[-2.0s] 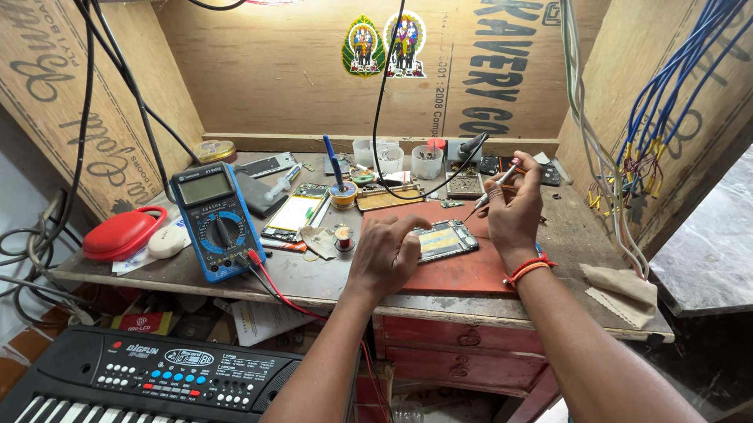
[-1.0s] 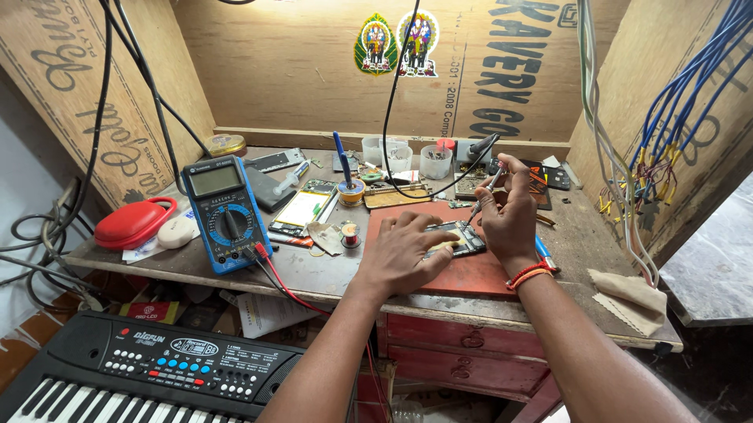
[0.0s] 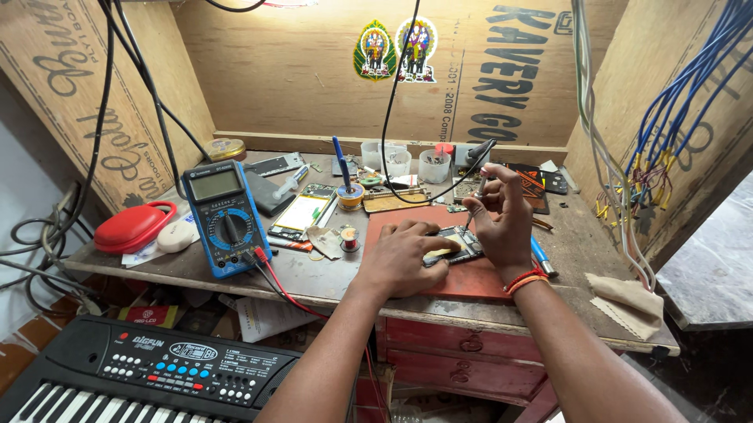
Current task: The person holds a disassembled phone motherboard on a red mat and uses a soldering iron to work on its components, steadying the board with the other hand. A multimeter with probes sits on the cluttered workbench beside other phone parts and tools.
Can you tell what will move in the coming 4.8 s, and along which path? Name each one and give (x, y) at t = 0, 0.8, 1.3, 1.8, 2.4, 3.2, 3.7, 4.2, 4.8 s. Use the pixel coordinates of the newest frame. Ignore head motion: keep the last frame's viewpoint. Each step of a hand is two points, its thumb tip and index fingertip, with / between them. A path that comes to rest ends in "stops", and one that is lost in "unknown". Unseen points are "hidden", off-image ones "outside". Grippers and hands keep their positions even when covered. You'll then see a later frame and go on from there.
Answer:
right hand: (467, 196)/(486, 168) (470, 192)/(483, 163) (472, 197)/(485, 166) (478, 196)/(492, 165) (485, 197)/(495, 164) (477, 198)/(493, 164) (486, 197)/(497, 164) (486, 198)/(494, 162) (479, 197)/(494, 164)

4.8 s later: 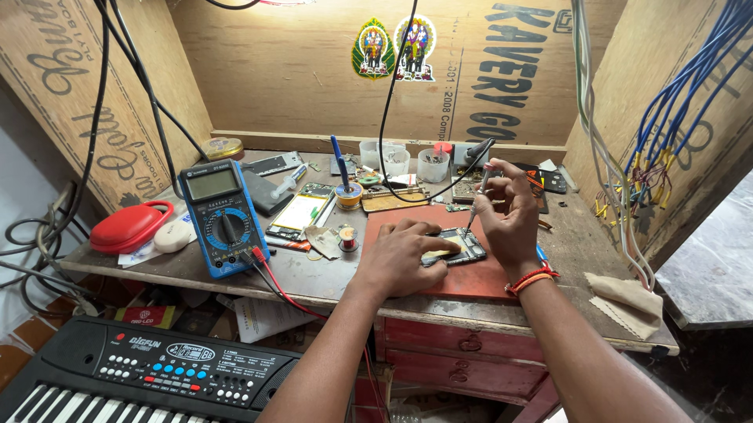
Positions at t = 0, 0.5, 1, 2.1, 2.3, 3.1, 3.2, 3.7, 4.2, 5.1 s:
right hand: (478, 197)/(492, 163) (473, 196)/(490, 162) (458, 204)/(482, 170) (473, 197)/(486, 166) (467, 200)/(487, 168) (478, 197)/(491, 165) (477, 198)/(490, 164) (472, 197)/(493, 165) (476, 195)/(494, 165) (458, 203)/(482, 166)

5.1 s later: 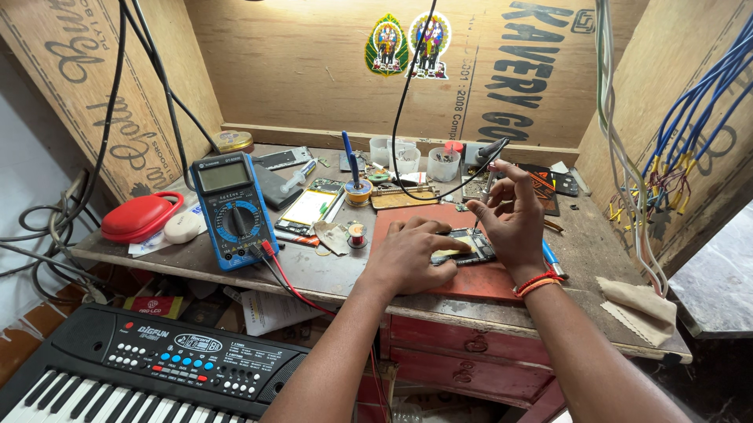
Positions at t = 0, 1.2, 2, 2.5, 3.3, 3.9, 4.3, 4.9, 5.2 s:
right hand: (468, 203)/(494, 166) (482, 196)/(496, 164) (488, 196)/(499, 164) (482, 195)/(496, 162) stops

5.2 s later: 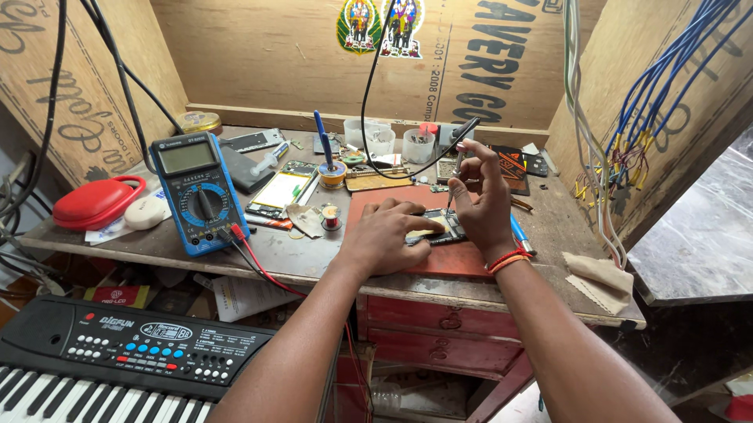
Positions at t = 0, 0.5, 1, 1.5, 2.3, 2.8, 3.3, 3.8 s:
silver precision screwdriver: (454, 179) (455, 179) (457, 180) (484, 176) (471, 176) (462, 179) stops
right hand: (451, 180)/(464, 146) (455, 178)/(467, 146) (454, 178)/(470, 146) (487, 167)/(511, 140) (471, 171)/(491, 144) (453, 175)/(476, 145) (455, 175)/(475, 146) (467, 171)/(480, 143)

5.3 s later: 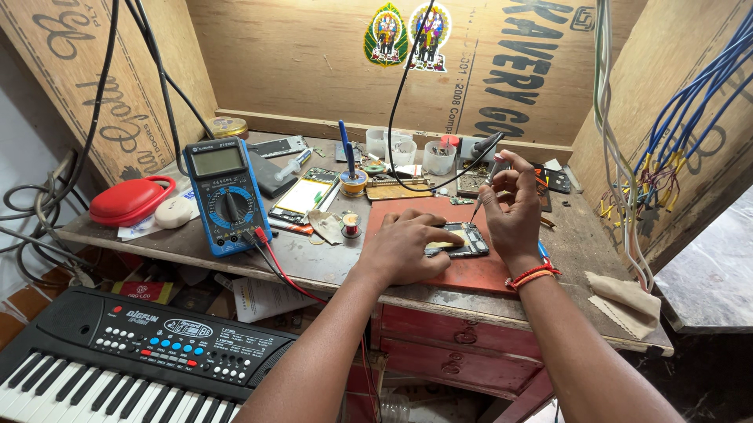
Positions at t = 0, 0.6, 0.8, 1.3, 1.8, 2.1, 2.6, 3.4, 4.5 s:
silver precision screwdriver: (485, 189) (484, 190) (484, 190) (485, 191) (485, 190) (486, 190) (485, 191) (498, 199) (493, 200)

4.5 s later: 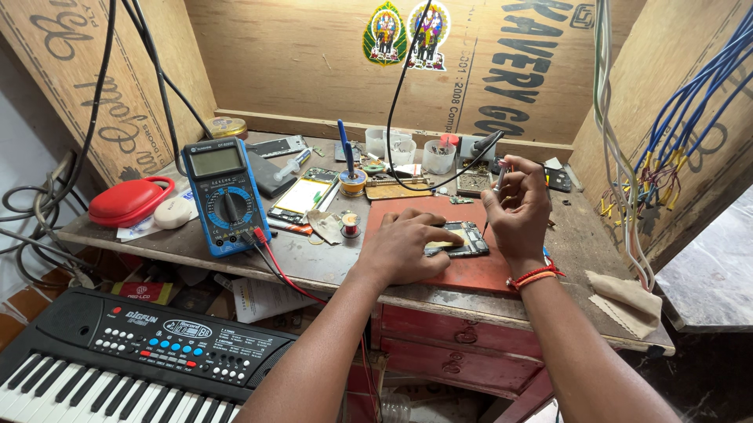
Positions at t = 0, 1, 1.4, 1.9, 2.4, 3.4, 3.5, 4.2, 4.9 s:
silver precision screwdriver: (493, 199) (491, 198) (493, 199) (478, 201) (500, 199) stops
right hand: (486, 191)/(507, 162) (480, 189)/(500, 160) (482, 187)/(505, 161) (471, 191)/(487, 170) (498, 187)/(516, 165) (502, 188)/(511, 164) (501, 188)/(511, 164) (497, 191)/(511, 161) (493, 194)/(509, 162)

